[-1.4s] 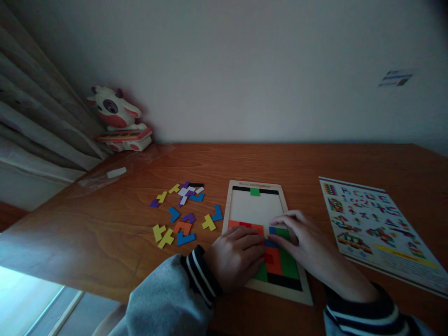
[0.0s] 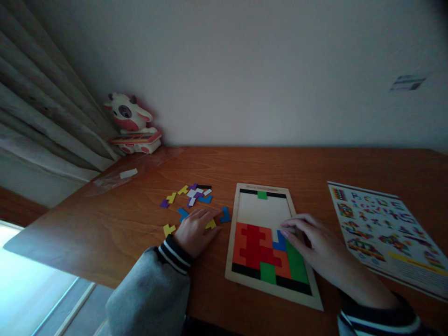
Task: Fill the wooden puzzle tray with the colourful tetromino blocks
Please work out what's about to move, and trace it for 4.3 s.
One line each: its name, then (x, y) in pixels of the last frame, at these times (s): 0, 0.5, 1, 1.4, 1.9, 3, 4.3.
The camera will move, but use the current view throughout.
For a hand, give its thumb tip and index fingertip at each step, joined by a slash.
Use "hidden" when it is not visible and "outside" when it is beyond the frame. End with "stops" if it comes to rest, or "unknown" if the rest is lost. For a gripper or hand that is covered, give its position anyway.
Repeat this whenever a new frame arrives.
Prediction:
yellow T-shaped block: (211, 224) (225, 228) (254, 241) (290, 212) (309, 227) hidden hidden
blue L-shaped block: (226, 216) (226, 216) (226, 216) (227, 219) (237, 218) (267, 244) (275, 231)
left hand: (219, 226)/(222, 213) (236, 236)/(236, 220) (252, 230)/(252, 222) (227, 222)/(229, 213) (230, 213)/(235, 209) (259, 238)/(271, 232) (275, 268)/(282, 254)
right hand: (284, 231)/(281, 231) (279, 232)/(276, 227) (261, 240)/(261, 242) (299, 219)/(298, 216) (315, 226)/(316, 228) (275, 234)/(267, 229) (278, 226)/(277, 226)

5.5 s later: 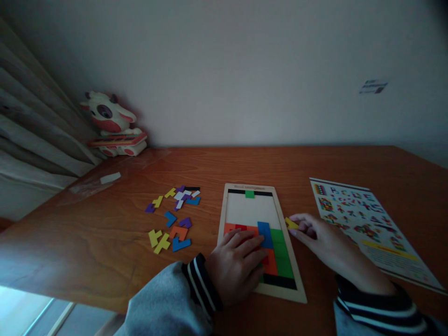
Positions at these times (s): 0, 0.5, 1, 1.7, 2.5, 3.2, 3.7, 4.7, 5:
yellow T-shaped block: (291, 224) (298, 224) (258, 219) (245, 219) (248, 223) (246, 221) (224, 221) (231, 220) (231, 220)
orange U-shaped block: (179, 232) (179, 232) (179, 232) (179, 232) (179, 232) (179, 232) (179, 232) (191, 216) (194, 211)
purple block: (186, 223) (186, 223) (186, 223) (186, 223) (186, 223) (186, 223) (186, 223) (179, 222) (186, 232)
left hand: (264, 270)/(270, 253) (265, 272)/(269, 254) (265, 272)/(269, 254) (264, 269)/(266, 258) (264, 270)/(268, 255) (246, 273)/(251, 262) (239, 279)/(243, 266) (181, 225)/(185, 222) (191, 212)/(197, 203)
right hand: (291, 229)/(289, 224) (293, 226)/(291, 225) (268, 219)/(259, 218) (252, 229)/(247, 218) (263, 229)/(248, 219) (258, 233)/(243, 206) (239, 237)/(222, 216) (249, 226)/(244, 206) (257, 224)/(252, 209)

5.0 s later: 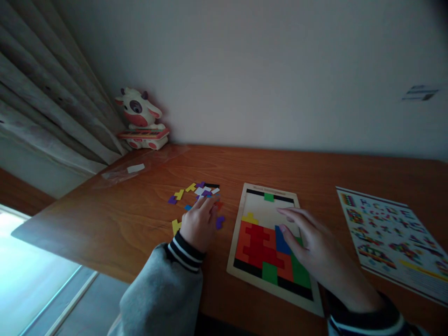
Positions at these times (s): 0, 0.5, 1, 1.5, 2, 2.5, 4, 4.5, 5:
orange U-shaped block: (218, 206) (257, 206) (263, 207) (262, 212) (250, 215) stops
purple block: (220, 222) (220, 222) (220, 222) (220, 222) (220, 222) (220, 222) (210, 221) stops
yellow block: (179, 194) (179, 194) (179, 194) (179, 194) (179, 194) (178, 194) (182, 196) (185, 198) (187, 199)
left hand: (215, 206)/(221, 199) (246, 203)/(249, 203) (247, 218)/(260, 209) (249, 224)/(258, 220) (233, 220)/(231, 205) (222, 225)/(203, 190) (209, 213)/(214, 205) (189, 200)/(192, 194) (192, 199)/(191, 198)
right hand: (283, 226)/(277, 211) (287, 228)/(279, 219) (284, 230)/(275, 220) (284, 229)/(277, 219) (296, 233)/(290, 217) (305, 236)/(292, 218) (299, 235)/(286, 223) (297, 233)/(284, 222) (297, 230)/(284, 221)

